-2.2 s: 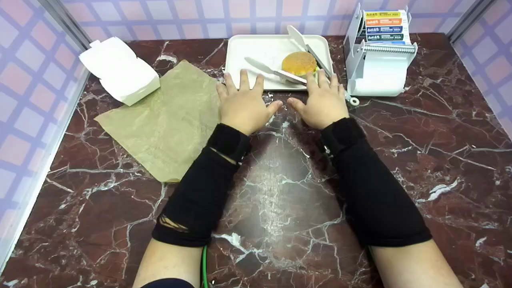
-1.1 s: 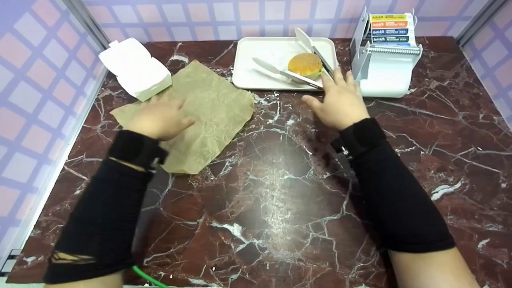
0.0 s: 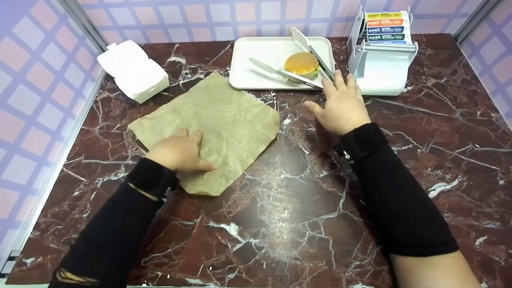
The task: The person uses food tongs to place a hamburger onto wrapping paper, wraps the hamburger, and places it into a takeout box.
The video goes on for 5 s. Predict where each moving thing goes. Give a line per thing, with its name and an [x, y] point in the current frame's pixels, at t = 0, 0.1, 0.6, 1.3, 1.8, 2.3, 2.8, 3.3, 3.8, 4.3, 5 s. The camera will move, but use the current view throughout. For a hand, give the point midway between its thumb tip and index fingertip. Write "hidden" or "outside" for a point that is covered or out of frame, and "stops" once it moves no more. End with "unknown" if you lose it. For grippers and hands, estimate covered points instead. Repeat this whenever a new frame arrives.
brown wrapping paper: [210, 132] [213, 134] [253, 145] [282, 153] [284, 160] [288, 155] stops
metal food tongs with white tips: [306, 72] [306, 72] [306, 72] [306, 72] [306, 72] [306, 72] [308, 72] [308, 71] [308, 71] [310, 67] [324, 78]
left hand: [206, 143] [212, 145] [251, 156] [278, 164] [263, 158] [266, 151] stops
right hand: [311, 87] [311, 87] [305, 93] [288, 120] [298, 133] [303, 112] [323, 83] [323, 82] [320, 79] [319, 78] [337, 88]

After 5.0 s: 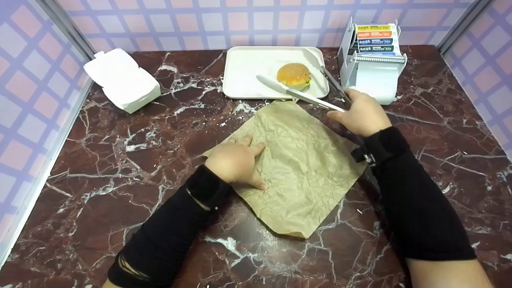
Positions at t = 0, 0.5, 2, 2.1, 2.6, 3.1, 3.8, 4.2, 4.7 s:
metal food tongs with white tips: [318, 88] [321, 93] [333, 116] [332, 121] [329, 138] [329, 142] [328, 131] [321, 95] [322, 80]
hamburger: [294, 77] [294, 77] [289, 107] [287, 113] [284, 138] [283, 147] [285, 152] stops
right hand: [331, 98] [336, 104] [360, 119] [360, 121] [358, 133] [356, 137] [355, 129] [345, 108] [345, 99]

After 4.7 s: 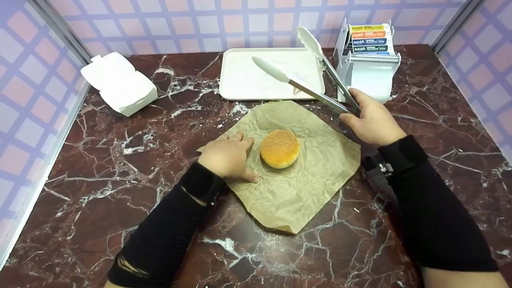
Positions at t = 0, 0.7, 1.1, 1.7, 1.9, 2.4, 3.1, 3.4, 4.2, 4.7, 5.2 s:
metal food tongs with white tips: [317, 80] [306, 74] [305, 78] stops
right hand: [340, 98] [329, 89] [324, 91] [326, 91] [326, 92] [327, 96] [299, 103] [305, 100] [289, 103] [289, 98] [288, 97]

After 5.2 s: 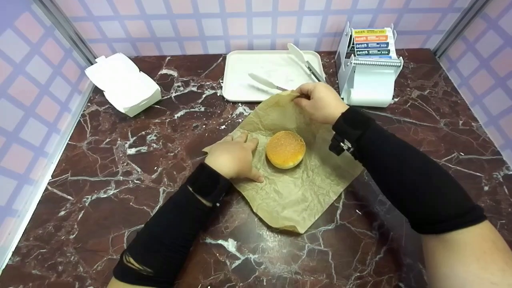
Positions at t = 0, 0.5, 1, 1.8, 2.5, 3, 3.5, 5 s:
brown wrapping paper: [286, 173] [287, 172] [286, 165] [284, 163] [282, 162] [284, 162] stops
left hand: [258, 155] [262, 166] [262, 161] [261, 157] [258, 159] [281, 137] [285, 139] [286, 152]
right hand: [291, 99] [291, 97] [289, 107] [286, 137] [288, 149] [290, 152] [291, 157] [295, 165]

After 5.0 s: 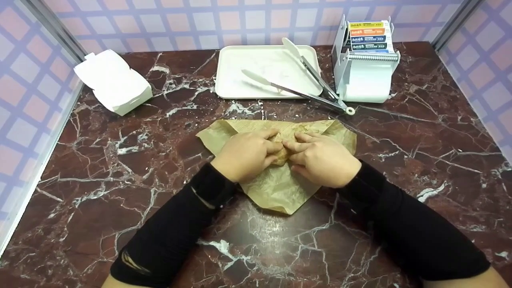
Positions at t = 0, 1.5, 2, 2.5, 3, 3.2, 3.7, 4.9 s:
brown wrapping paper: [280, 162] [283, 159] [284, 159] [284, 156] [285, 150] [285, 149] [285, 145] [286, 141]
left hand: [279, 151] [277, 154] [278, 154] [278, 152] [278, 150] [277, 154] [274, 143] [272, 126]
right hand: [289, 163] [276, 205] [278, 199] [278, 200] [292, 153] [294, 146] [305, 142] [306, 129]

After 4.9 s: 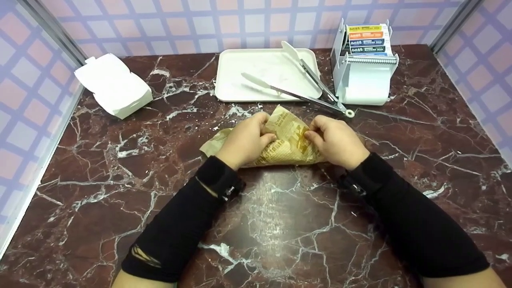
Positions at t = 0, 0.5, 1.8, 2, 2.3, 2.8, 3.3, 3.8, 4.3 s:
brown wrapping paper: [286, 144] [278, 147] [274, 146] stops
left hand: [272, 129] [273, 123] [264, 139] [254, 135] [240, 130] [238, 124] [231, 131] [217, 139] [212, 139]
right hand: [306, 131] [281, 144] [275, 138] [275, 138] [273, 138] [272, 141] stops

